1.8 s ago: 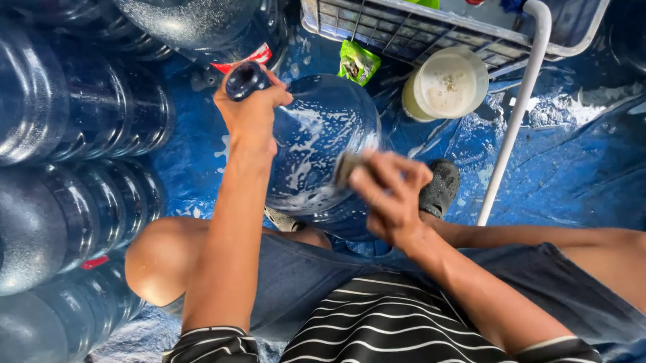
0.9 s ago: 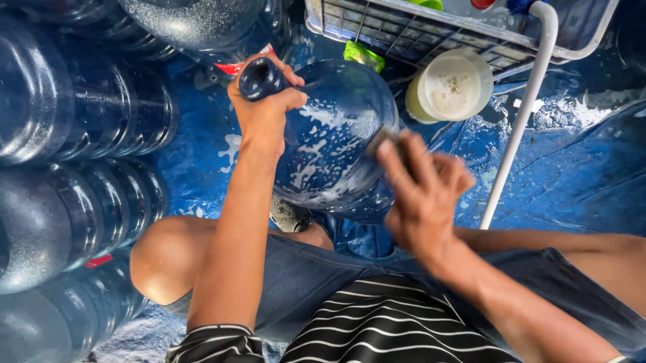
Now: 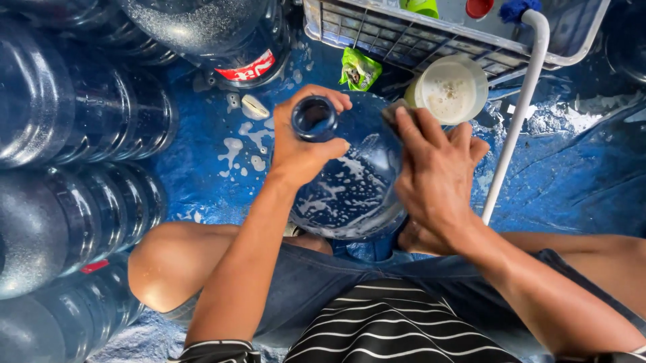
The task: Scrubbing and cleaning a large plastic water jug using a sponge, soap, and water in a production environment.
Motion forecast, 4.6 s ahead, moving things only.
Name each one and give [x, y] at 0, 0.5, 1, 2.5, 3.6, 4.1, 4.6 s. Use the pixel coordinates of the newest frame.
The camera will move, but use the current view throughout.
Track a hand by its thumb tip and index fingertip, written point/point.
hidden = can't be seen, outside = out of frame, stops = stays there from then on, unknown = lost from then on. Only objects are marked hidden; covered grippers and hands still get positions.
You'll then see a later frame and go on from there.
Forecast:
large blue plastic water jug: [348, 169] [355, 167] [357, 169] [335, 148] [333, 148] [334, 156] [337, 156]
dark scrubbing sponge: [397, 117] [394, 123] [387, 131] [434, 92] [366, 178] [383, 140] [363, 185]
left hand: [341, 143]/[338, 111] [356, 145]/[346, 116] [365, 150]/[354, 120] [277, 83]/[242, 78] [273, 85]/[263, 74] [294, 95]/[276, 75] [296, 98]/[279, 76]
right hand: [407, 151]/[395, 110] [397, 150]/[396, 107] [388, 170]/[386, 122] [443, 103]/[438, 91] [378, 192]/[367, 182] [398, 173]/[382, 142] [387, 221]/[363, 187]

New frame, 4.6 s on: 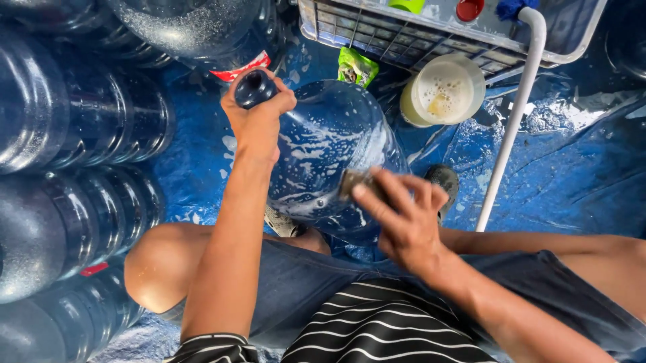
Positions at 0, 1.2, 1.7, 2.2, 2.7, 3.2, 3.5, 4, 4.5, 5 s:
large blue plastic water jug: [331, 156] [344, 149] [349, 152] [351, 153] [350, 150] [351, 145] [339, 142] [326, 146] [327, 155] [323, 150]
dark scrubbing sponge: [356, 185] [394, 116] [375, 134] [358, 124] [394, 111] [396, 95] [398, 122] [355, 176] [378, 120] [348, 187]
left hand: [289, 99]/[271, 78] [329, 131]/[314, 106] [339, 138]/[330, 115] [369, 138]/[346, 107] [350, 116]/[317, 69] [351, 112]/[303, 77] [302, 87]/[262, 70] [283, 84]/[254, 68] [294, 96]/[266, 72] [273, 92]/[255, 68]
right hand: [380, 220]/[356, 187] [426, 151]/[391, 117] [397, 182]/[373, 136] [355, 169]/[361, 120] [392, 151]/[396, 103] [410, 134]/[396, 88] [411, 159]/[403, 118] [378, 198]/[348, 176] [397, 155]/[378, 119] [360, 200]/[349, 191]

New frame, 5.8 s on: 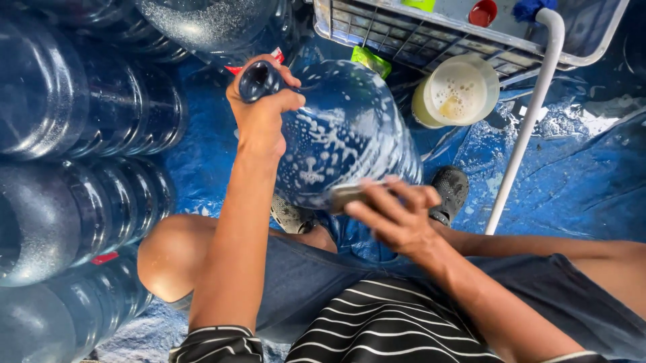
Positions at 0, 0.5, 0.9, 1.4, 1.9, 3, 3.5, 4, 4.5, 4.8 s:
large blue plastic water jug: [338, 136] [344, 138] [345, 137] [344, 141] [347, 133] [357, 148] [366, 153] [369, 157] [366, 158] [351, 146]
dark scrubbing sponge: [348, 198] [407, 121] [403, 119] [389, 164] [384, 155] [377, 146] [391, 113] [373, 91] [364, 96] [382, 156]
left hand: [295, 102]/[278, 68] [306, 115]/[292, 79] [310, 116]/[299, 78] [316, 116]/[296, 84] [309, 109]/[286, 75] [345, 136]/[337, 109] [366, 144]/[360, 116] [364, 149]/[351, 76] [363, 147]/[359, 87] [331, 107]/[298, 74]
right hand: [351, 197]/[348, 201] [423, 162]/[409, 123] [419, 156]/[407, 122] [410, 218]/[391, 166] [393, 180]/[386, 156] [416, 192]/[377, 150] [393, 152]/[392, 106] [406, 134]/[379, 79] [401, 131]/[355, 102] [411, 189]/[383, 157]

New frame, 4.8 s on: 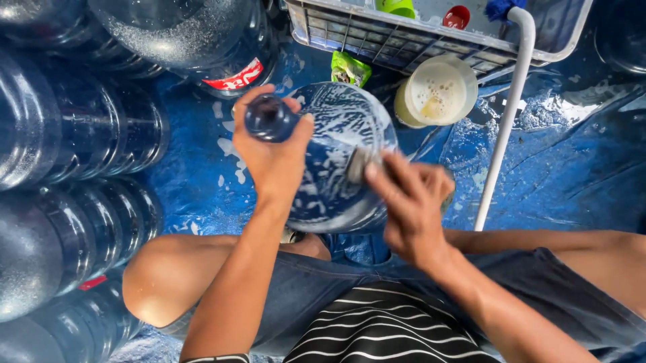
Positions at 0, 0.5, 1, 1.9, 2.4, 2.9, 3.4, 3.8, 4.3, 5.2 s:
large blue plastic water jug: [331, 158] [323, 163] [322, 169] [317, 159] [305, 146] [331, 139] [310, 131] [309, 151] [321, 133] [313, 137]
dark scrubbing sponge: [362, 166] [374, 163] [379, 124] [380, 143] [362, 138] [439, 81] [433, 80] [430, 84] [423, 92] [370, 155]
left hand: [309, 120]/[272, 90] [293, 126]/[276, 108] [295, 129]/[277, 106] [278, 116]/[259, 103] [260, 98]/[220, 79] [277, 134]/[258, 101] [224, 107]/[194, 109] [233, 128]/[197, 111] [242, 115]/[211, 104] [222, 110]/[201, 120]
right hand: [394, 196]/[363, 168] [398, 192]/[378, 163] [400, 157]/[382, 119] [380, 169]/[384, 141] [368, 167]/[366, 142] [450, 113]/[444, 80] [434, 100]/[431, 87] [433, 107]/[431, 97] [423, 112]/[435, 86] [363, 181]/[372, 152]

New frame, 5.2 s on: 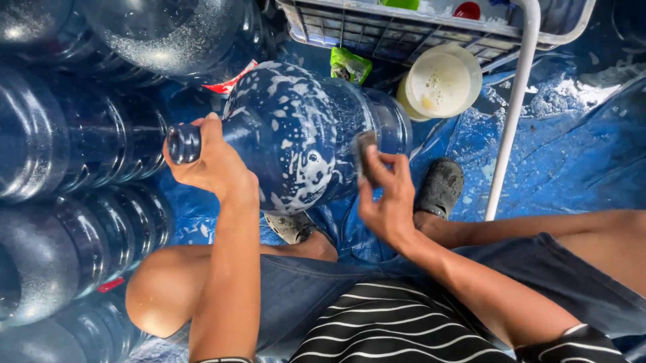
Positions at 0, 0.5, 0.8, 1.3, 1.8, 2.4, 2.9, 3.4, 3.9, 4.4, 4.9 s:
large blue plastic water jug: [306, 136] [305, 134] [306, 136] [307, 138] [308, 144] [305, 150] [308, 146] [312, 154] [308, 149] stops
dark scrubbing sponge: [364, 151] [347, 176] [350, 165] [357, 157] [363, 124] [361, 142] [372, 146] [365, 131] [365, 125] [350, 180] [379, 141]
left hand: [213, 116]/[193, 127] [209, 117]/[197, 128] [216, 119]/[203, 127] [221, 118]/[199, 124] [234, 119]/[213, 124] [239, 118]/[214, 118] [233, 112]/[207, 109] [252, 116]/[225, 109] [251, 111]/[223, 102] [240, 111]/[217, 112] [239, 112]/[213, 109]
right hand: [359, 178]/[366, 148] [338, 198]/[343, 163] [338, 184]/[350, 148] [346, 179]/[361, 140] [362, 150]/[369, 115] [353, 167]/[362, 130] [368, 170]/[377, 136] [364, 155]/[371, 119] [363, 151]/[372, 115] [332, 202]/[359, 165] [370, 163]/[381, 135]

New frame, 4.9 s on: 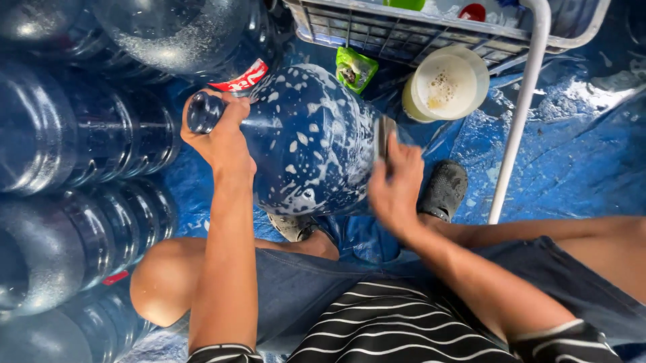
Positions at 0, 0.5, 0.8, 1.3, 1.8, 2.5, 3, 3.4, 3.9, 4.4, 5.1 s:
dark scrubbing sponge: [386, 139] [390, 140] [373, 154] [378, 158] [373, 158] [388, 130] [366, 144] [367, 159] [372, 115] [361, 163] [376, 135]
left hand: [248, 106]/[223, 102] [252, 106]/[226, 103] [231, 98]/[215, 103] [232, 101]/[216, 107] [247, 113]/[224, 115] [253, 102]/[223, 101] [249, 102]/[226, 105] [250, 105]/[226, 105] [255, 106]/[231, 107] [246, 103]/[223, 107] [243, 110]/[215, 101]
right hand: [376, 161]/[387, 133] [379, 159]/[389, 139] [361, 175]/[372, 147] [362, 179]/[377, 152] [360, 178]/[373, 154] [386, 142]/[393, 126] [356, 158]/[366, 129] [352, 177]/[363, 148] [373, 141]/[374, 110] [374, 178]/[361, 161] [380, 154]/[377, 131]

